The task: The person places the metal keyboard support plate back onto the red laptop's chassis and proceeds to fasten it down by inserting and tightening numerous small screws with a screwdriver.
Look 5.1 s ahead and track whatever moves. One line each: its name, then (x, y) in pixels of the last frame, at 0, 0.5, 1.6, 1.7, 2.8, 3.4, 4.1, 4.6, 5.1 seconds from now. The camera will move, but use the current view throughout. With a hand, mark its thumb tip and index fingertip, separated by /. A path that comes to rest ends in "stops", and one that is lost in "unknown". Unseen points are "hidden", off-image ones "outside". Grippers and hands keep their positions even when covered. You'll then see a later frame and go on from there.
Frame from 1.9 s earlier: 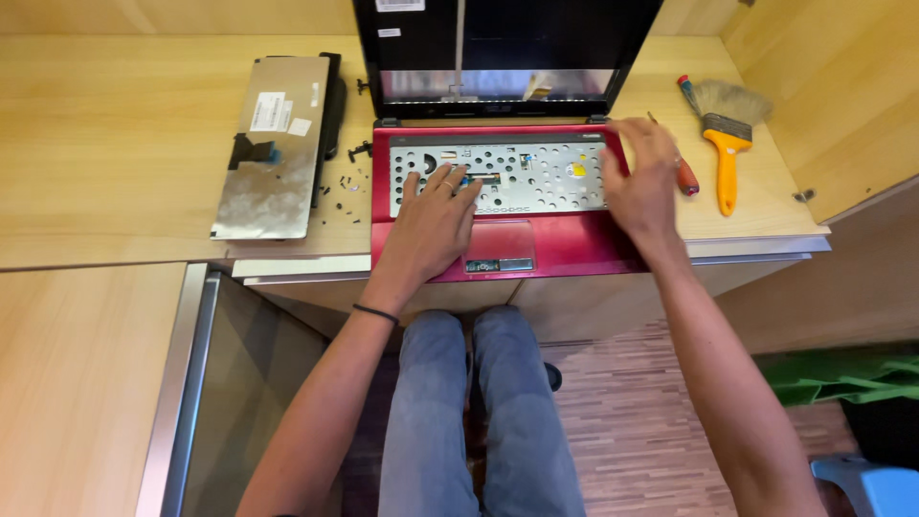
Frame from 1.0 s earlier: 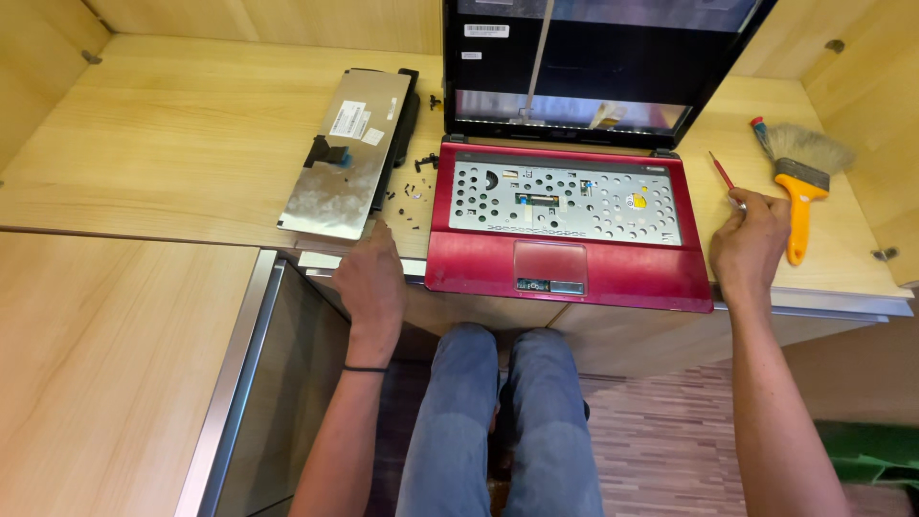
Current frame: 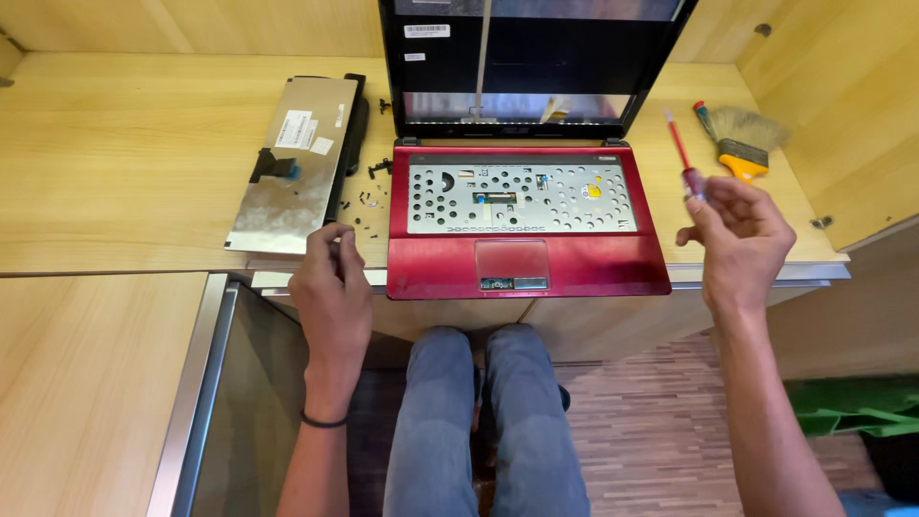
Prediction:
red-handled screwdriver: (694, 181) (583, 282) (565, 145) (553, 149) (542, 158) (533, 151) (529, 171) (521, 174) (517, 167)
tiny screw: (339, 240) (496, 269) (518, 199) (515, 204) hidden hidden hidden hidden hidden
left hand: (348, 239)/(350, 234) (490, 271)/(479, 239) (515, 203)/(522, 164) (509, 208)/(520, 169) (516, 209)/(523, 170) (506, 194)/(523, 198) (536, 194)/(522, 193) (500, 204)/(521, 175) (355, 226)/(362, 211)
right hand: (689, 199)/(706, 181) (591, 300)/(598, 275) (549, 150)/(583, 116) (536, 158)/(560, 120) (519, 177)/(540, 145) (522, 159)/(526, 153) (506, 136)/(556, 152) (501, 148)/(548, 148) (517, 145)/(548, 153)

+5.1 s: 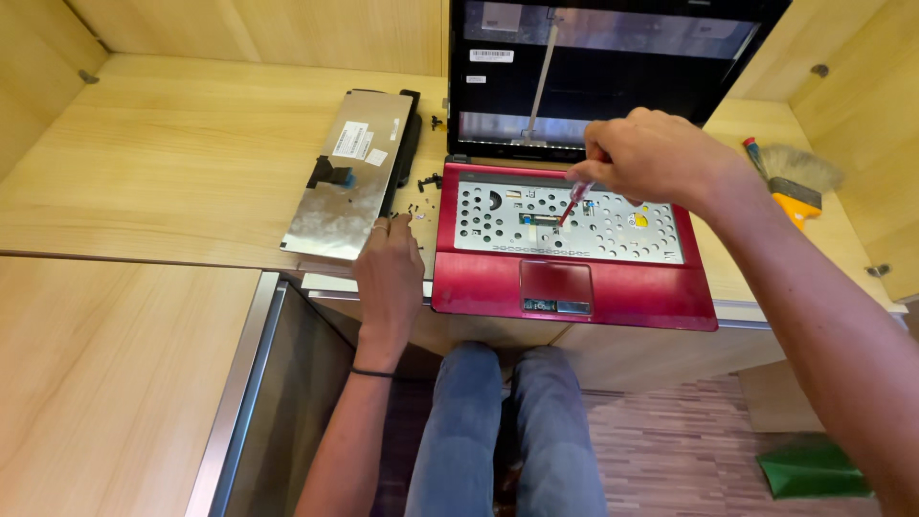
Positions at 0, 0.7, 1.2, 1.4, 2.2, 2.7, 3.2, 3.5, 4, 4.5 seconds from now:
red-handled screwdriver: (580, 190) (572, 187) (582, 193) (579, 194) (583, 190) (698, 226) (722, 230) (739, 224) (642, 249) (639, 260)
laptop keyboard with silver metal backing: (349, 172) (348, 168) (331, 163) (314, 160) stops
black plastic laptop part: (408, 149) (409, 141) (398, 144) (383, 142) (378, 153) stops
left hand: (403, 234)/(410, 220) (421, 199)/(430, 197) (375, 208)/(387, 203) (348, 201)/(372, 191) (395, 182)/(406, 176) (406, 216)/(415, 193) (439, 201)/(438, 197) (421, 173)/(424, 176) (540, 240)/(524, 198) (535, 245)/(507, 191)
right hand: (576, 167)/(606, 177) (565, 176)/(574, 183) (584, 183)/(591, 185) (574, 184)/(593, 187) (579, 185)/(594, 188) (713, 228)/(721, 228) (740, 233)/(751, 236) (757, 230)/(765, 233) (677, 258)/(675, 235) (677, 267)/(669, 248)

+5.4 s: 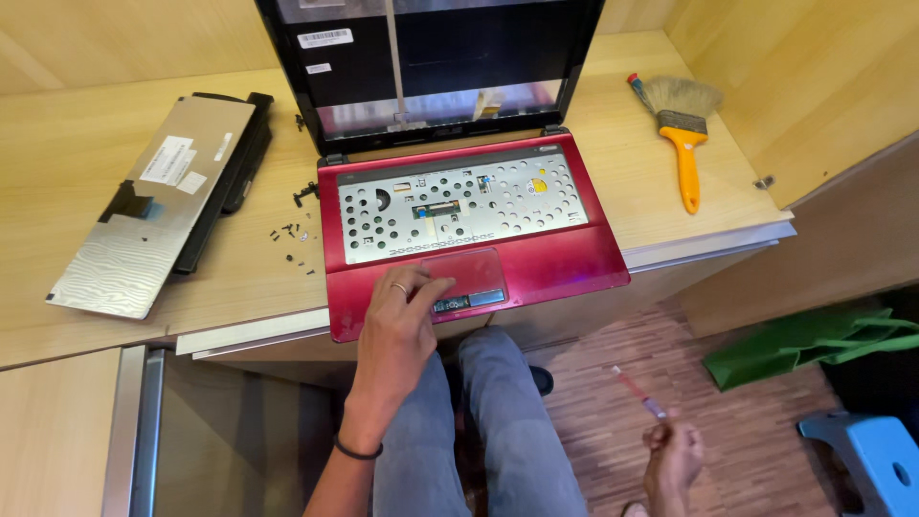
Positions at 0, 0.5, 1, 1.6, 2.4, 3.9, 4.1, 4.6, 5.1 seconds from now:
red-handled screwdriver: (655, 409) hidden hidden (562, 433) (599, 428) (609, 294) (556, 323) (547, 349) (535, 330)
tiny screw: hidden hidden hidden hidden hidden hidden hidden (438, 361) (427, 338)
left hand: (420, 294)/(446, 276) (430, 282)/(445, 273) (422, 283)/(423, 259) (427, 277)/(421, 255) (413, 277)/(415, 263) (414, 287)/(408, 270) (412, 323)/(404, 310) (429, 364)/(422, 352) (415, 337)/(414, 324)

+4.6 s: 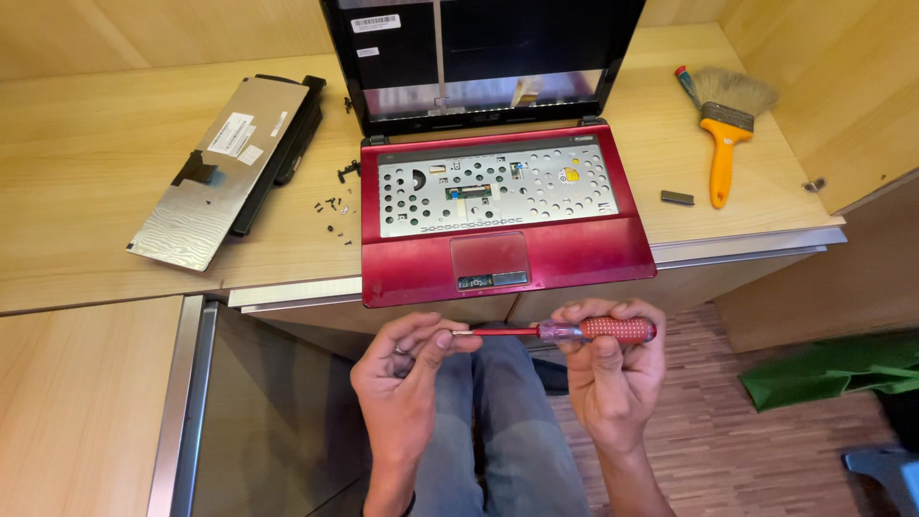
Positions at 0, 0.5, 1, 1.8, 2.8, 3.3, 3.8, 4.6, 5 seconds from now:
red-handled screwdriver: (560, 332) (550, 313) (515, 260) (463, 210) (456, 226) (463, 204) (439, 171) (397, 169) (392, 173)
tiny screw: (455, 333) (446, 311) (411, 284) (352, 240) (348, 243) (349, 210) (397, 214) (395, 220) (398, 224)
left hand: (446, 335)/(441, 323) (435, 308)/(435, 296) (412, 280)/(409, 260) (344, 245)/(320, 222) (341, 250)/(305, 221) (343, 211)/(305, 179) (390, 218)/(385, 188) (384, 242)/(382, 198) (388, 224)/(397, 214)
right hand: (606, 338)/(618, 318) (597, 319)/(613, 301) (542, 252)/(564, 233) (496, 195)/(509, 179) (489, 221)/(492, 208) (494, 200)/(506, 185) (448, 162)/(466, 133) (388, 177)/(396, 142) (376, 184)/(393, 151)

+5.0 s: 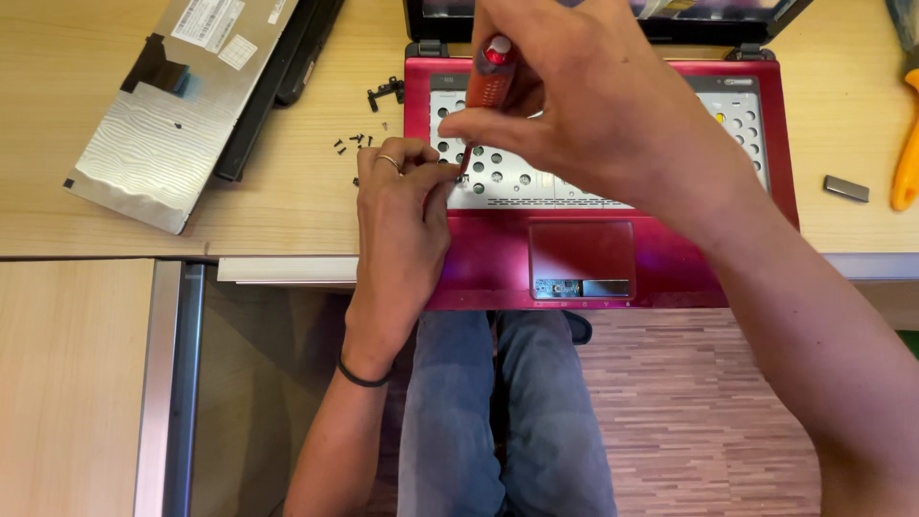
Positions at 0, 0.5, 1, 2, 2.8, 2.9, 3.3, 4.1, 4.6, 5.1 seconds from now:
red-handled screwdriver: (481, 112) (461, 91) (467, 96) outside (641, 29) (643, 28) (646, 27) (617, 39) (613, 38) (581, 33)
left hand: (445, 176)/(460, 163) (465, 147)/(468, 148) (463, 145)/(481, 136) (373, 144)/(374, 134) (344, 139)/(354, 129) (351, 146)/(358, 136) (350, 138)/(356, 135) (453, 172)/(455, 170) (452, 179)/(461, 171) (453, 185)/(462, 160)
right hand: (449, 126)/(492, 72) (425, 123)/(439, 19) (475, 97)/(438, 47) outside outside outside outside (636, 1)/(636, 10) (631, 3)/outside (604, 8)/outside

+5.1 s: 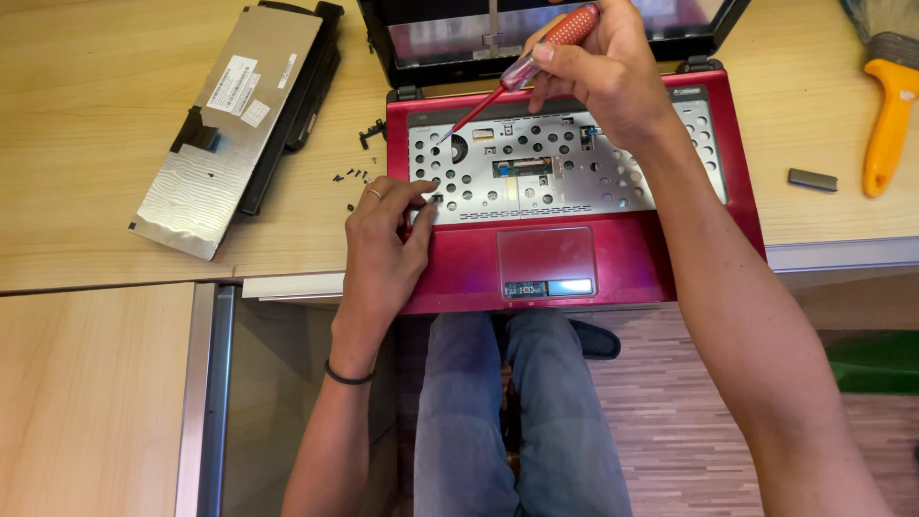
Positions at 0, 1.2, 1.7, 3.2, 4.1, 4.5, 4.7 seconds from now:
red-handled screwdriver: (521, 72) (523, 68) (522, 69) (522, 64) (479, 120) (466, 141) (465, 147)
tiny screw: hidden hidden (317, 170) (436, 198) (430, 197) (432, 193) (436, 193)
left hand: (429, 206)/(436, 185) (338, 174)/(343, 165) (320, 174)/(322, 170) (430, 200)/(441, 188) (425, 206)/(435, 198) (428, 190)/(438, 184) (433, 190)/(442, 189)
right hand: (534, 51)/(549, 20) (535, 48)/(552, 5) (536, 51)/(550, 6) (531, 45)/(539, 49) (485, 88)/(503, 47) (466, 120)/(480, 79) (462, 128)/(473, 90)

